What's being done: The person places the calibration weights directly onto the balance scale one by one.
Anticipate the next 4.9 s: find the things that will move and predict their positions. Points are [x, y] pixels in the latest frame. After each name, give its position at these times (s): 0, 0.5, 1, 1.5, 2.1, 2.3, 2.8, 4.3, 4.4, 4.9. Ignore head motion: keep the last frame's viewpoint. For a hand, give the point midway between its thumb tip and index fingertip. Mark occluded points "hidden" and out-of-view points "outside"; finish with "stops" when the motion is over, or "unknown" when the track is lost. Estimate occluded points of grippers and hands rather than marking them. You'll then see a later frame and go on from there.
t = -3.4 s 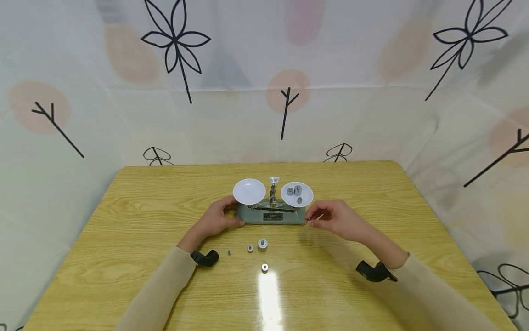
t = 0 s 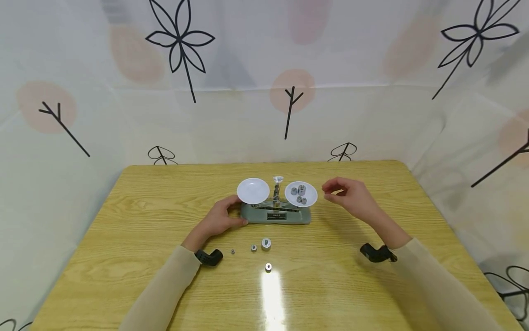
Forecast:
left hand: [256, 212] [256, 211] [256, 211] [255, 212] [255, 212] [255, 212] [255, 211] [247, 241] [248, 245] [250, 253]
right hand: [331, 194] [325, 202] [315, 209] [312, 211] stops

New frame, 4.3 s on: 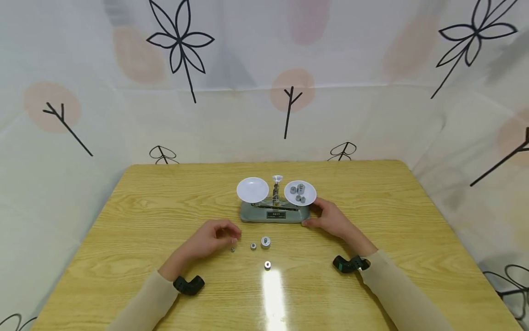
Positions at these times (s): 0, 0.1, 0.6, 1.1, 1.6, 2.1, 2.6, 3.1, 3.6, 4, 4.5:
tiny steel calibration weight: [232, 249] hidden hidden hidden [232, 248] [232, 247] [233, 247] [233, 245] [233, 240] [232, 232] [231, 220]
left hand: [246, 239] [247, 243] [249, 251] [248, 251] [243, 250] [242, 250] [241, 252] [242, 250] [241, 243] [240, 234] [239, 223]

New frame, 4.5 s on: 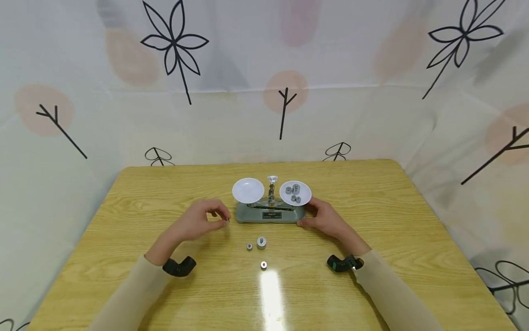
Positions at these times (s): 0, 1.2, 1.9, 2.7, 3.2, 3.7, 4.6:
tiny steel calibration weight: [227, 221] [235, 192] [244, 189] stops
left hand: [235, 223] [242, 194] [251, 189] [253, 191] [250, 192] [242, 195] [236, 217]

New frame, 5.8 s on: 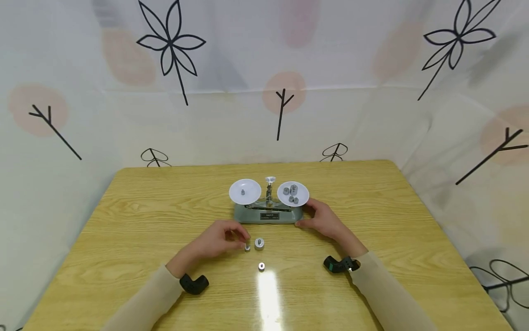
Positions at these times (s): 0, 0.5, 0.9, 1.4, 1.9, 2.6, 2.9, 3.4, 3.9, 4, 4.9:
medium steel calibration weight: [247, 247] [248, 248] [247, 248] [246, 248] [246, 248] [244, 244] [239, 238] [236, 232] [233, 227] [232, 226] [228, 212]
left hand: [254, 243] [257, 248] [256, 251] [255, 252] [255, 252] [253, 248] [248, 241] [245, 235] [242, 231] [241, 229] [236, 215]

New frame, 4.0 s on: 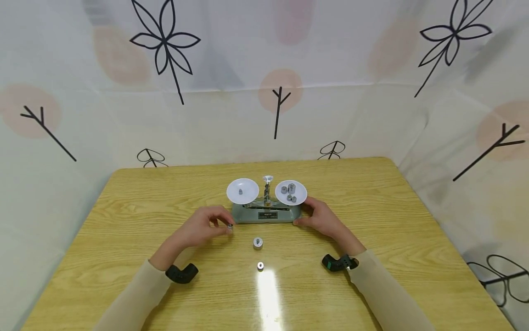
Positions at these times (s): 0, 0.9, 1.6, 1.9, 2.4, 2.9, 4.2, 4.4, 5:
medium steel calibration weight: [230, 226] [226, 212] [229, 200] [228, 197] [231, 192] [236, 193] stops
left hand: [239, 229] [234, 215] [238, 203] [237, 200] [240, 195] [244, 196] [241, 194] [239, 195] [237, 205]

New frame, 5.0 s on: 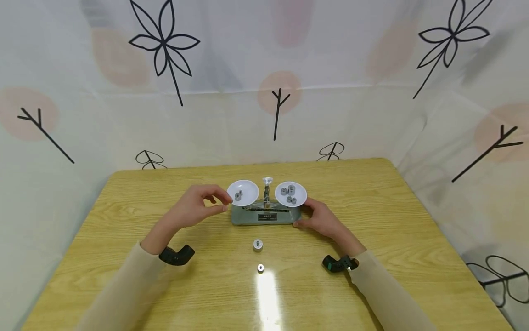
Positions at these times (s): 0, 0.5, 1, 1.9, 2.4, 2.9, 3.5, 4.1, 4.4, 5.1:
left hand: [237, 206] [238, 222] [247, 238] [262, 248] [265, 249] [267, 252] [265, 253] [264, 253] stops

